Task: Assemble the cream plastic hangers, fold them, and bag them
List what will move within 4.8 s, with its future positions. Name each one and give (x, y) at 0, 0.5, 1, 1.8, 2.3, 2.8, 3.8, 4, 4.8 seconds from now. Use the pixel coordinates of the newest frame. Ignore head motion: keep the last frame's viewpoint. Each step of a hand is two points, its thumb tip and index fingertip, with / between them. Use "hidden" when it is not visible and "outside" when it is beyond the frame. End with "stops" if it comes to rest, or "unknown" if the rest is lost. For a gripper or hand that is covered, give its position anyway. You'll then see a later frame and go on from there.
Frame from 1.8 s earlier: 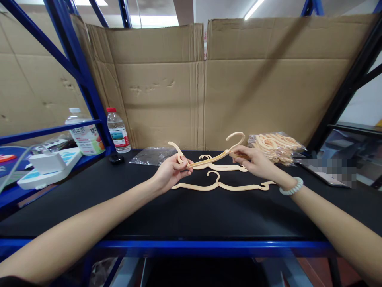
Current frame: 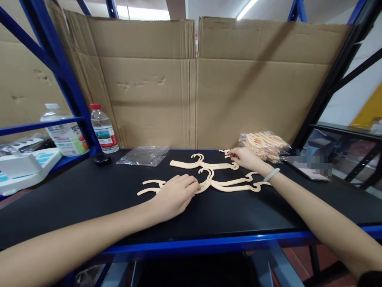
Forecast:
cream plastic folding hanger: (201, 164) (201, 164) (201, 164) (201, 164) (201, 163) (221, 145) (220, 151) (220, 151) (215, 147)
cream hanger end piece: (227, 153) (226, 153) (225, 152) (174, 161) (160, 153) (162, 150) (166, 151) (166, 151) (156, 151)
left hand: (191, 190)/(198, 193) (194, 195)/(202, 196) (195, 195)/(202, 197) (192, 166)/(189, 170) (182, 157)/(178, 159) (181, 157)/(177, 157) (181, 163)/(176, 162) (182, 165)/(174, 163) (178, 164)/(170, 161)
right hand: (233, 157)/(226, 157) (230, 158)/(221, 159) (230, 156)/(225, 158) (206, 167)/(203, 166) (215, 166)/(216, 167) (230, 156)/(226, 152) (228, 159)/(225, 157) (227, 159)/(225, 158) (224, 157)/(221, 155)

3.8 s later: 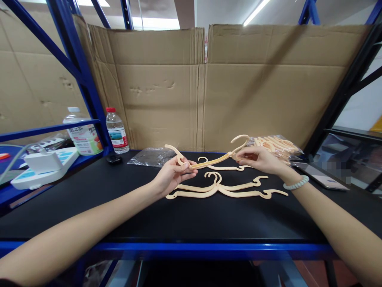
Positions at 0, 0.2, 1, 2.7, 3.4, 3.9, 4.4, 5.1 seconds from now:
cream plastic folding hanger: (230, 155) (230, 154) (224, 150) (219, 187) stops
cream plastic folding hanger: (206, 166) (206, 166) (206, 166) (206, 166) (206, 166) (207, 165) (222, 148) (233, 170)
cream hanger end piece: (177, 153) (177, 153) (168, 153) (160, 185) (160, 185) (160, 185) hidden hidden
cream hanger end piece: hidden hidden hidden (229, 154) (181, 172) (184, 163) (165, 152) (169, 168)
left hand: (191, 165)/(185, 164) (191, 167)/(184, 164) (187, 166)/(180, 163) (202, 195)/(204, 193) (208, 177)/(206, 175) (198, 167)/(192, 172) (191, 165)/(188, 164) (186, 181)/(182, 182)
right hand: (237, 163)/(234, 160) (236, 163)/(234, 161) (234, 161)/(230, 158) (232, 157)/(226, 157) (202, 179)/(204, 176) (220, 168)/(217, 166) (234, 158)/(231, 155) (242, 174)/(236, 172)

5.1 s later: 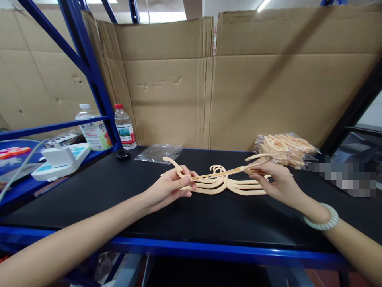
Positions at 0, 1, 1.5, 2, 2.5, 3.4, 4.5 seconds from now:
cream plastic folding hanger: (242, 169) (238, 173) (234, 175) (239, 170) (237, 172) (232, 161) (225, 183)
cream hanger end piece: (175, 165) (176, 168) (173, 165) (174, 165) (176, 165) (163, 166) (165, 186)
left hand: (192, 179)/(189, 180) (193, 183)/(187, 184) (192, 181)/(182, 180) (191, 180)/(185, 180) (192, 181)/(186, 181) (192, 175)/(181, 176) (200, 190)/(213, 181)
right hand: (252, 174)/(245, 171) (250, 176)/(243, 175) (249, 178)/(241, 178) (253, 175)/(243, 172) (252, 176)/(241, 173) (248, 177)/(238, 168) (237, 190)/(231, 175)

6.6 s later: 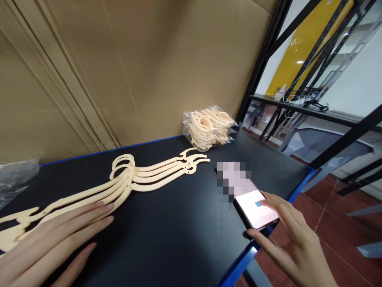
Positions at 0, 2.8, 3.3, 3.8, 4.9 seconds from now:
smartphone: (246, 195) (245, 194) (245, 194) (245, 196) (253, 166)
right hand: (251, 229)/(259, 202) (255, 173)/(248, 181) (263, 173)/(253, 170) (246, 220)/(260, 180) (249, 167)/(251, 148)

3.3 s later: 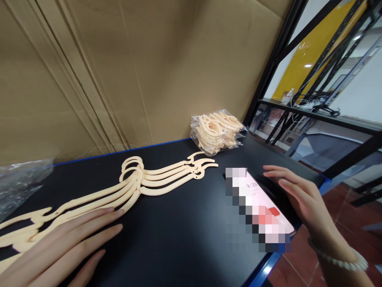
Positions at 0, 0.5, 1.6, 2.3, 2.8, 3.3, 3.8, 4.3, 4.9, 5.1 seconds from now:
cream plastic folding hanger: (140, 191) (140, 191) (140, 191) (140, 191) (140, 191) (140, 191) (139, 197) (136, 220) (130, 192) (128, 191)
cream hanger end piece: hidden outside outside outside outside outside outside outside (51, 222) (57, 224)
smartphone: (258, 205) (259, 206) (268, 175) (274, 182) stops
right hand: (278, 182)/(266, 178) (261, 232)/(275, 190) (263, 175)/(263, 155) (155, 212)/(147, 198) (171, 194)/(166, 177) (166, 200)/(161, 177) (181, 198)/(179, 200) (187, 202)/(185, 200) (189, 197)/(190, 193) (191, 194)/(188, 191)

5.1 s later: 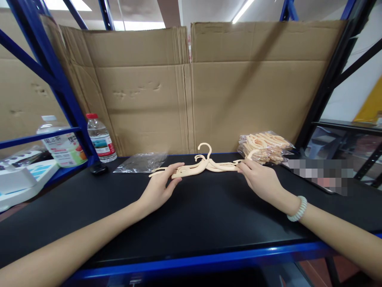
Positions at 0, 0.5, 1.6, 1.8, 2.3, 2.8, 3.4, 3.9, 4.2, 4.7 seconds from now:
cream plastic folding hanger: (207, 169) (207, 169) (207, 169) (207, 169) (207, 169) (207, 169) (205, 168) (207, 170) (208, 164) (207, 161)
cream plastic folding hanger: (207, 163) (208, 167) (209, 199) stops
cream hanger end piece: (159, 175) (159, 175) (159, 175) (159, 175) (159, 175) (159, 175) (157, 174) (157, 176) (173, 157) (179, 168)
left hand: (180, 177)/(183, 167) (182, 177)/(184, 170) (201, 177)/(199, 172) (202, 178)/(200, 172) (202, 177)/(198, 174) (201, 180)/(203, 176) (177, 179)/(182, 176) (176, 178)/(178, 179) (179, 174)/(180, 173) (180, 173)/(185, 167)
right hand: (242, 169)/(240, 170) (240, 168)/(235, 164) (209, 185)/(201, 179) (208, 186)/(199, 179) (209, 182)/(207, 182) (206, 189)/(204, 176) (236, 168)/(230, 165) (235, 169)/(235, 173) (239, 164)/(237, 166) (239, 163)/(237, 166)

